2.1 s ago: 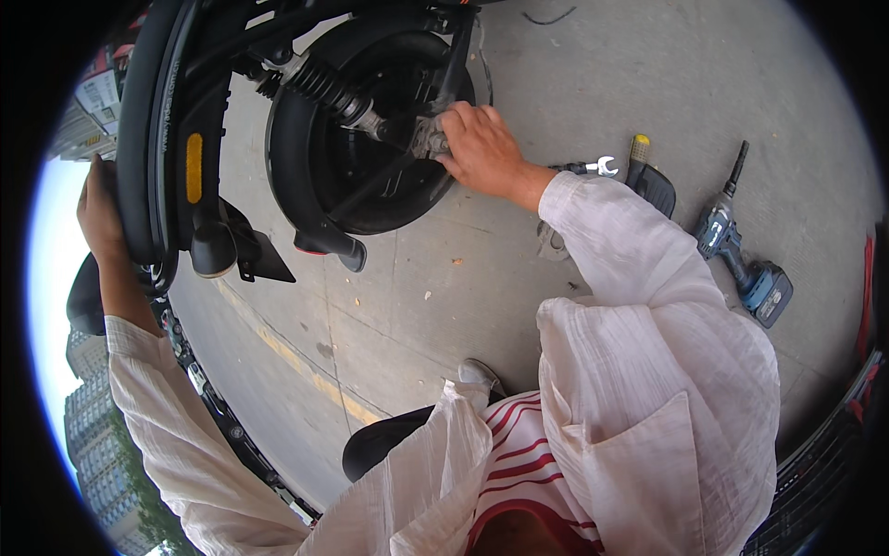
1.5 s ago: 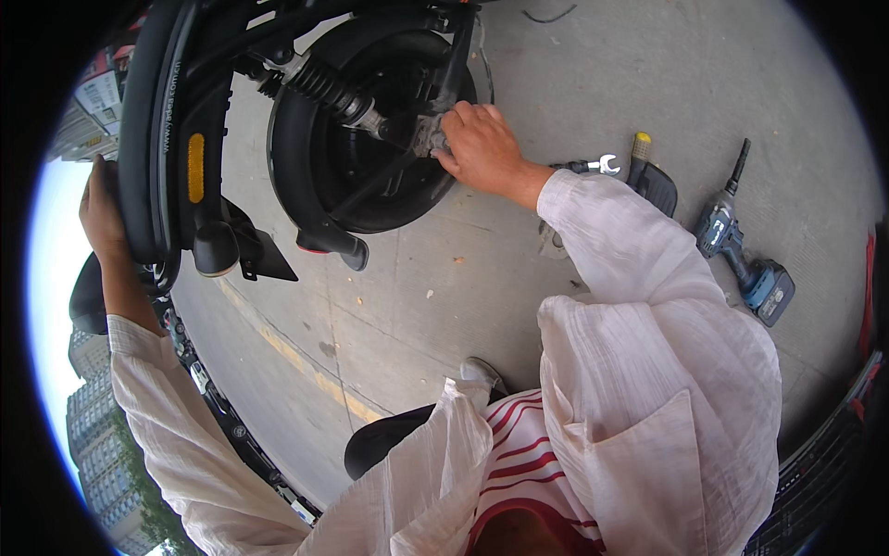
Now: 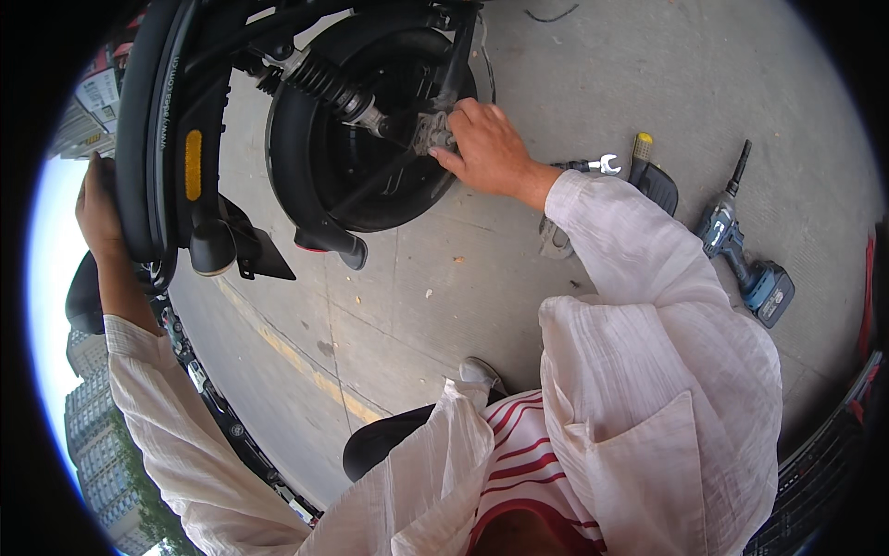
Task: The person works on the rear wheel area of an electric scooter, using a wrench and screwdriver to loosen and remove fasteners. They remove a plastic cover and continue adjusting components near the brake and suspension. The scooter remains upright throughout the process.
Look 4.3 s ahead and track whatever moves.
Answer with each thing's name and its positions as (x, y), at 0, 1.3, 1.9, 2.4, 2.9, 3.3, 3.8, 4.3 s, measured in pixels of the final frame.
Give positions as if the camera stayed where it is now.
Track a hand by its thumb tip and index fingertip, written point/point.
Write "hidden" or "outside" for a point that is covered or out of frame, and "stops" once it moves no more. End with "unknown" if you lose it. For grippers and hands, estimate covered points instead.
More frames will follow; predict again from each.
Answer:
metal axle nut: hidden hidden hidden hidden (449, 128) (481, 126) (500, 102) (492, 83)
right hand: (444, 153)/(453, 123) (441, 155)/(452, 123) (441, 152)/(454, 126) (450, 157)/(454, 125) (451, 149)/(455, 131) (476, 139)/(476, 122) (506, 114)/(502, 90) (443, 148)/(450, 112)

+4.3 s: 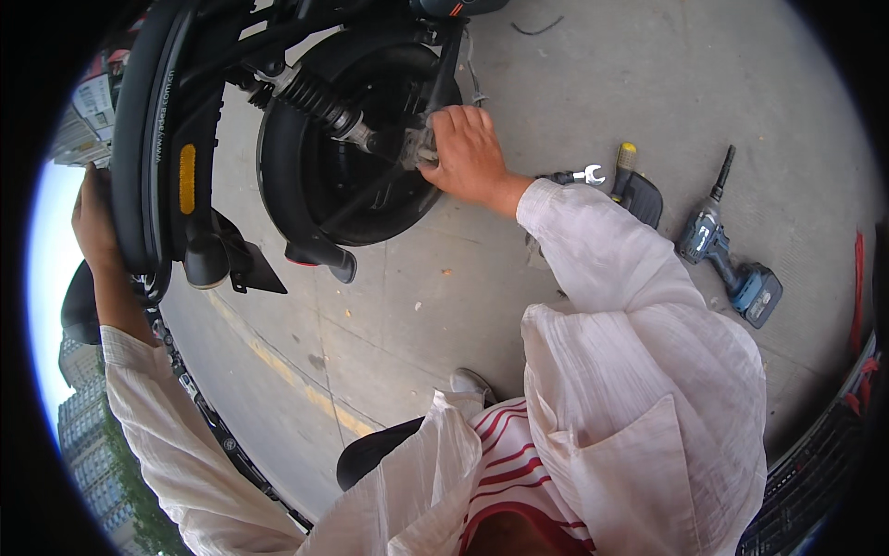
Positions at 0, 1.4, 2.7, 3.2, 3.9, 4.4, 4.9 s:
double-ended wrench with black grip: (560, 178) (501, 198) (487, 156) (501, 150) (488, 158) (489, 161) (532, 228)
right hand: (430, 162)/(437, 126) (508, 213)/(521, 231) (487, 177)/(503, 181) (488, 174)/(505, 183) (488, 168)/(506, 174) (490, 170)/(509, 179) (546, 231)/(558, 218)

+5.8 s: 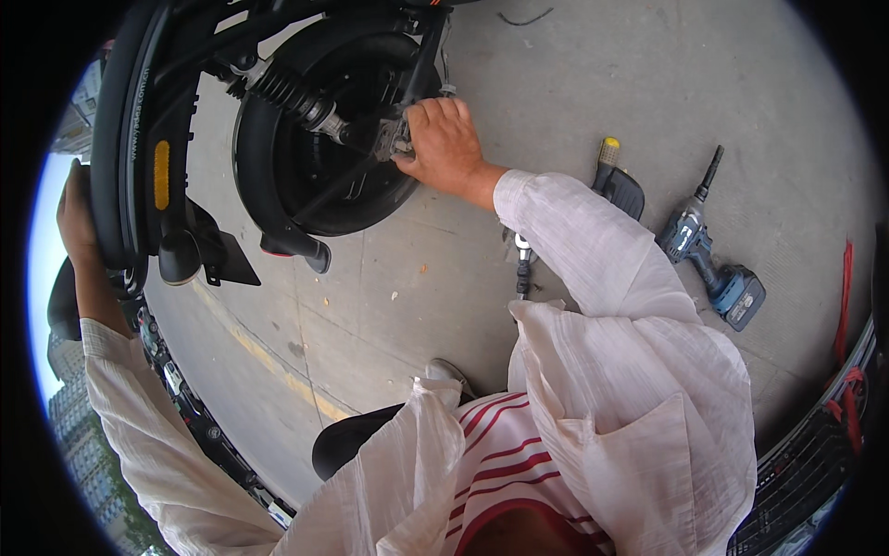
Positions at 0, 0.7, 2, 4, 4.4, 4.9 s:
black fender support strut: (336, 189) (336, 189) (336, 189) (336, 189) (354, 181) (376, 172)
right hand: (403, 155)/(413, 118) (412, 157)/(411, 133) (412, 149)/(401, 128) (423, 447)/(410, 402) (406, 249)/(422, 230) (395, 207)/(406, 155)

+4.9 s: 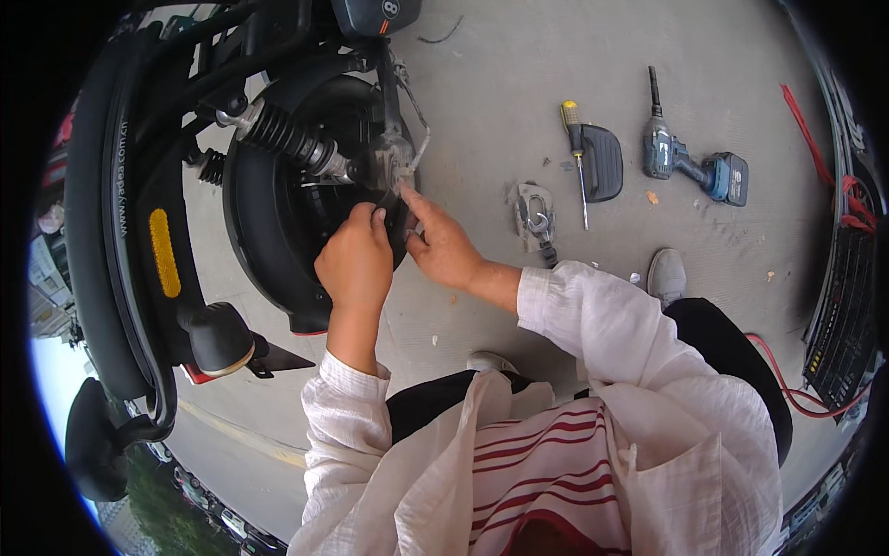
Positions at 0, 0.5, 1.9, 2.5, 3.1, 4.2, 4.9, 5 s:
black fender support strut: (383, 208) (382, 217) (365, 219) (361, 216) (350, 216) (360, 229) stops
left hand: (379, 211)/(371, 213) (373, 218)/(368, 216) (363, 220)/(360, 213) (358, 219)/(355, 211) (349, 217)/(347, 213) (373, 355)/(354, 341) (403, 353)/(386, 336) (404, 358)/(386, 341)
right hand: (412, 240)/(403, 184) (412, 242)/(399, 185) (416, 219)/(412, 170) (427, 183)/(395, 149) (426, 205)/(421, 170) (392, 233)/(392, 161) (392, 223)/(390, 156) (387, 246)/(389, 178)

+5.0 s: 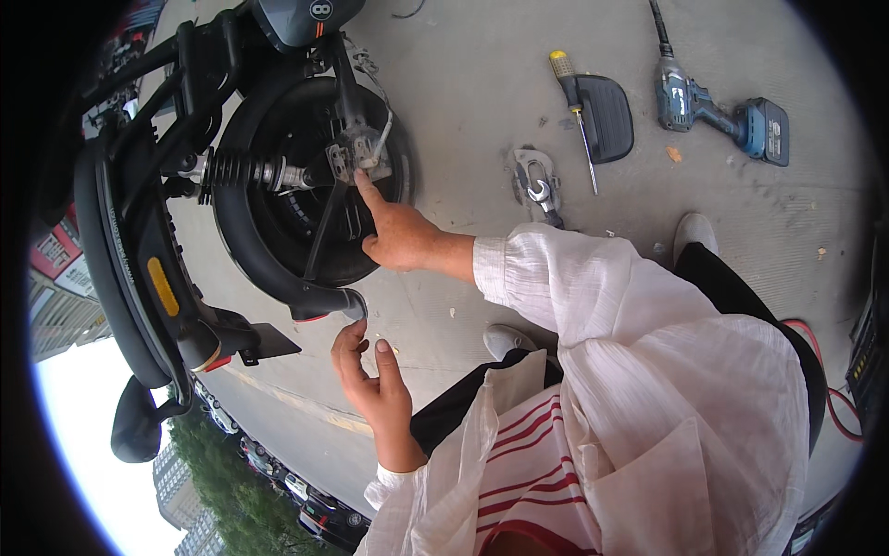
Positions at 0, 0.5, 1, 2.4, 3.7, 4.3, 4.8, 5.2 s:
left hand: (378, 340)/(362, 324) (380, 343)/(364, 326) (385, 342)/(372, 325) (398, 345)/(386, 328) (416, 341)/(403, 319) (428, 344)/(413, 320) (433, 349)/(419, 325) (437, 350)/(424, 322)
right hand: (371, 230)/(368, 163) (361, 211)/(372, 146) (360, 188)/(375, 129) (399, 209)/(388, 147) (408, 220)/(414, 161) (416, 208)/(408, 152) (410, 187)/(391, 134) (423, 172)/(398, 139)

